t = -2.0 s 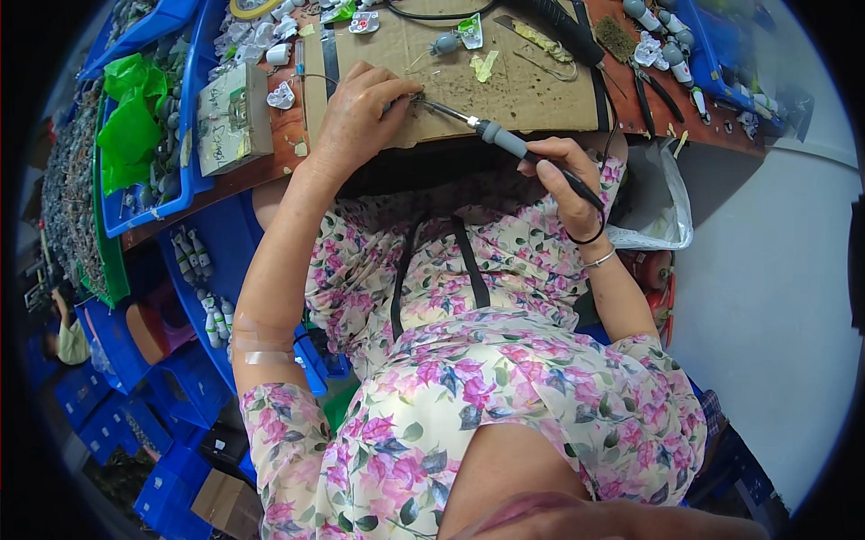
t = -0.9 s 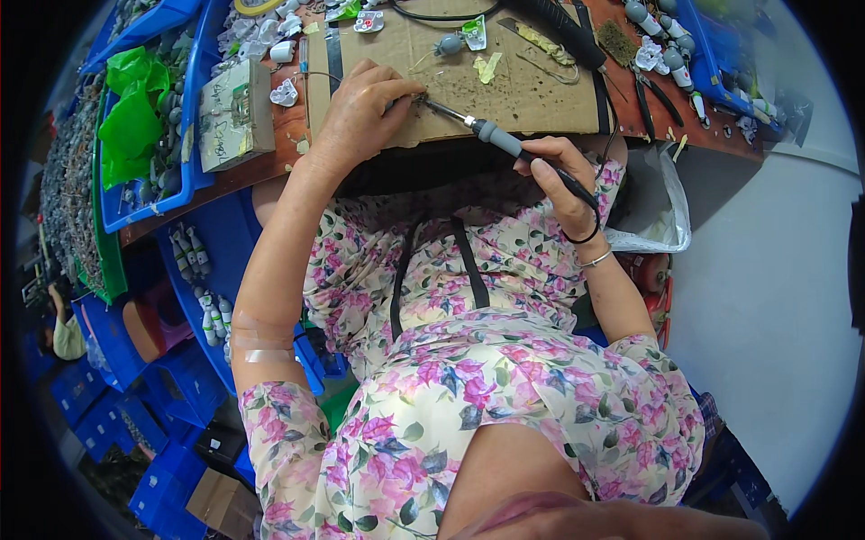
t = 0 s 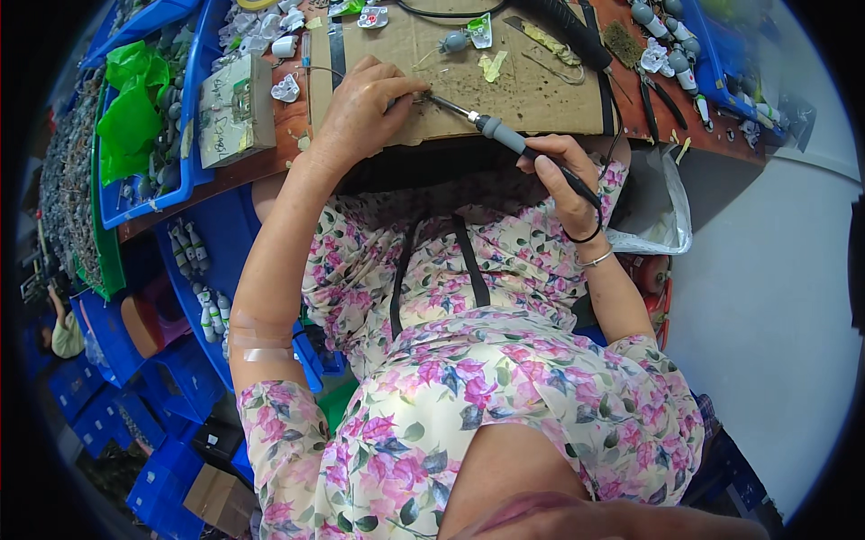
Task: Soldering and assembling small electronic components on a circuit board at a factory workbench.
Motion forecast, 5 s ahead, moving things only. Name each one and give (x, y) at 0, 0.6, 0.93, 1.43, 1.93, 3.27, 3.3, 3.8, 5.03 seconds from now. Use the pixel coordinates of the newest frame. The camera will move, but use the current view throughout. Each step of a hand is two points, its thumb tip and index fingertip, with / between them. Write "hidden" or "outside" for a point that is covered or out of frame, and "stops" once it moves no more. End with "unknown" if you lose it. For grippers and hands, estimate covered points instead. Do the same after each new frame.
grey and black soldering iron: (504, 135) (618, 13) outside outside hidden hidden hidden hidden outside
grey egg-shaped part with wires: (392, 103) (379, 102) (378, 99) (378, 94) (377, 89) (375, 94) (375, 93) hidden (361, 100)
small green circuit board: (424, 96) (426, 85) (426, 85) (426, 85) (426, 85) (435, 79) (436, 78) hidden hidden
left hand: (406, 95)/(422, 85) (397, 102)/(400, 67) (412, 105)/(412, 71) (422, 102)/(414, 61) (394, 95)/(385, 55) (389, 100)/(381, 69) (390, 100)/(382, 69) (386, 109)/(376, 75) (375, 106)/(368, 79)
right hand: (538, 160)/(526, 142) (637, 56)/(632, 31) outside outside (524, 66)/(519, 43) (429, 86)/(438, 66) (430, 86)/(438, 66) (295, 96)/(304, 72) (639, 24)/(644, 10)

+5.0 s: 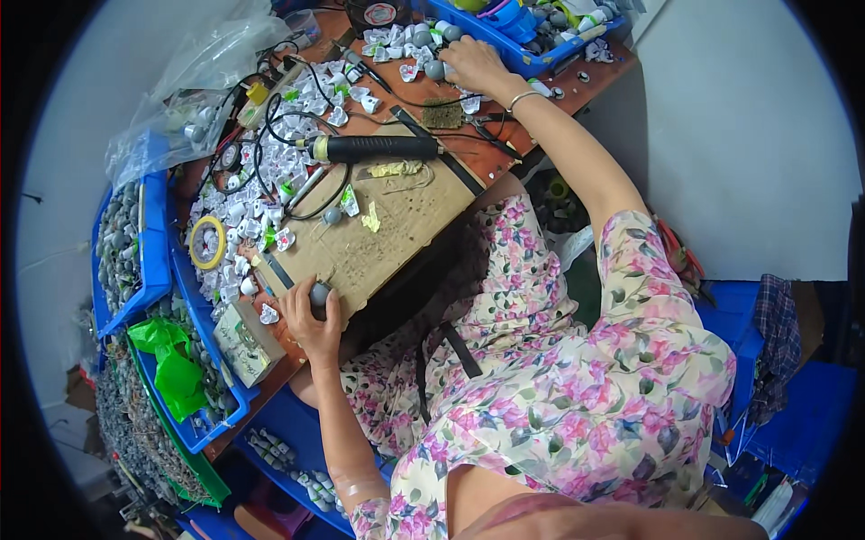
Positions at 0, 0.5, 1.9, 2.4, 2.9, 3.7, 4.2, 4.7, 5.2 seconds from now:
grey and white plastic figurine: (439, 70) (427, 57) (431, 62) (431, 62) (431, 62) hidden hidden hidden hidden
right hand: (451, 72)/(445, 57) (432, 65)/(433, 53) (451, 68)/(456, 70) (454, 69)/(459, 68) (446, 74)/(454, 70) (379, 250)/(386, 241) (380, 254)/(370, 243) (371, 263)/(359, 245) (340, 259)/(333, 249)

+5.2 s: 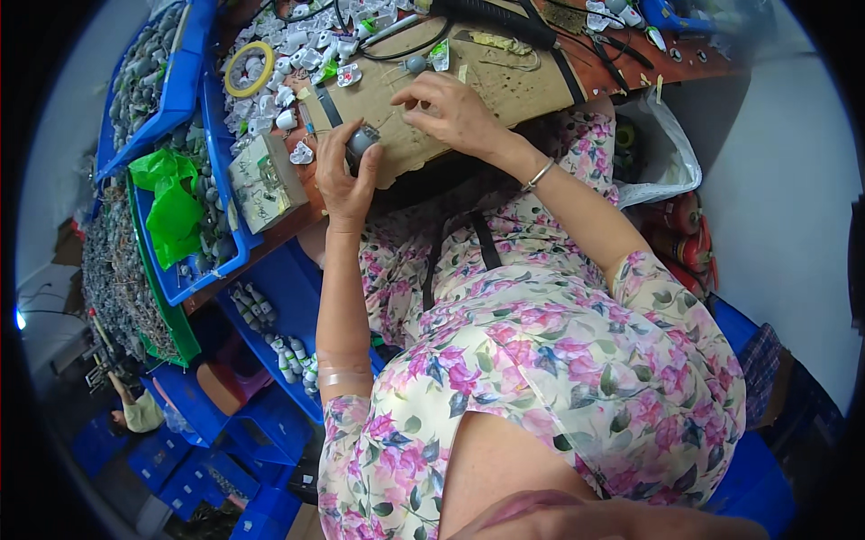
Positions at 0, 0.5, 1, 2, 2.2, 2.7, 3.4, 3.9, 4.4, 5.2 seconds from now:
grey and black soldering iron: hidden hidden hidden outside outside (510, 3) (552, 110) (508, 133) (501, 137) (506, 133)
grey egg-shaped part with wires: (362, 143) (364, 141) (355, 138) (366, 146) (366, 155) (371, 150) (392, 145) stops
left hand: (380, 144)/(360, 123) (377, 130)/(369, 123) (371, 124)/(368, 124) (383, 129)/(377, 131) (383, 137)/(378, 139) (390, 134)/(386, 132) (412, 135)/(412, 129) stops
right hand: (405, 112)/(400, 99) (380, 117)/(384, 112) (378, 119)/(377, 109) outside outside outside (590, 133)/(571, 113) (536, 152)/(521, 139) (528, 153)/(512, 141) (535, 155)/(519, 143)

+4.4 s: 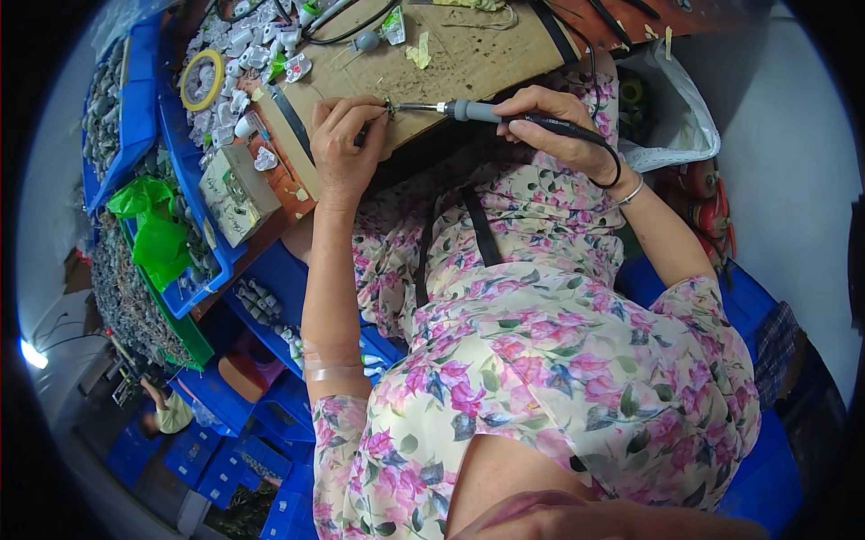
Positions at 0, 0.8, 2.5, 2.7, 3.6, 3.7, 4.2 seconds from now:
grey and black soldering iron: (478, 112) (483, 108) (482, 104) (481, 105) (395, 48) (391, 47) (381, 49)
right hand: (514, 127)/(495, 114) (522, 130)/(501, 118) (524, 118)/(499, 109) (524, 118)/(499, 109) (412, 103)/(405, 97) (408, 100)/(405, 94) (405, 101)/(394, 96)

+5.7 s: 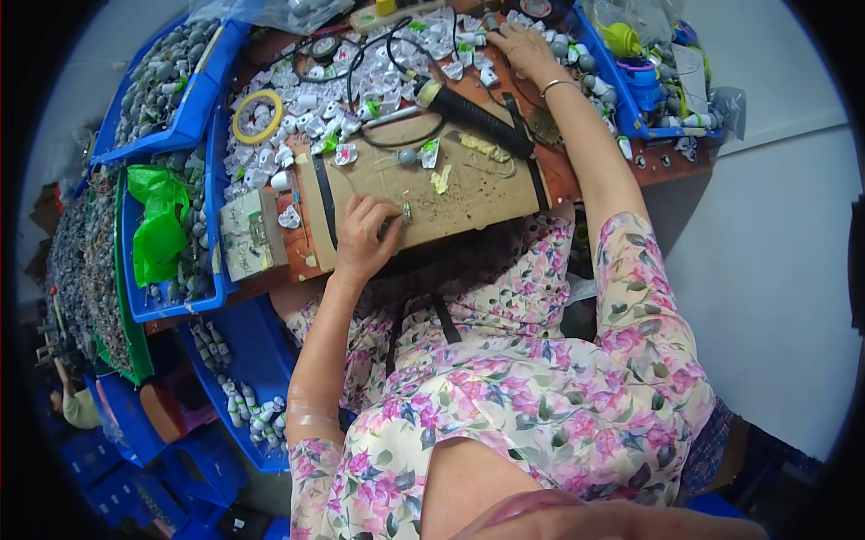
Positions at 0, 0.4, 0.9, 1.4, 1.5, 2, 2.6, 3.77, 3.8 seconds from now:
right hand: (512, 52)/(489, 35) (435, 158)/(433, 145) (415, 202)/(420, 194) (414, 202)/(419, 193) (414, 201)/(420, 193) (410, 206)/(416, 198) (410, 210)/(414, 201) (503, 38)/(489, 25) (503, 35)/(488, 21)

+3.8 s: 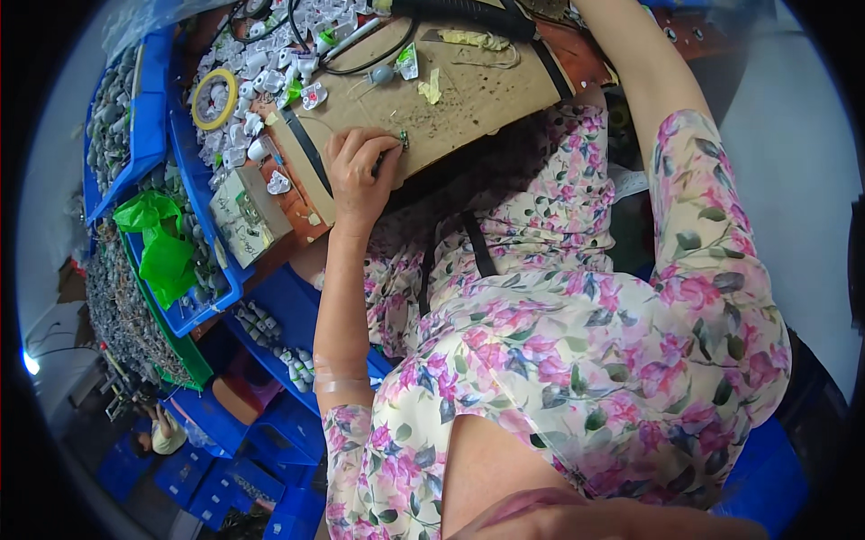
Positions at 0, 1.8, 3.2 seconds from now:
right hand: outside (546, 196)/(527, 183) (531, 204)/(508, 188)

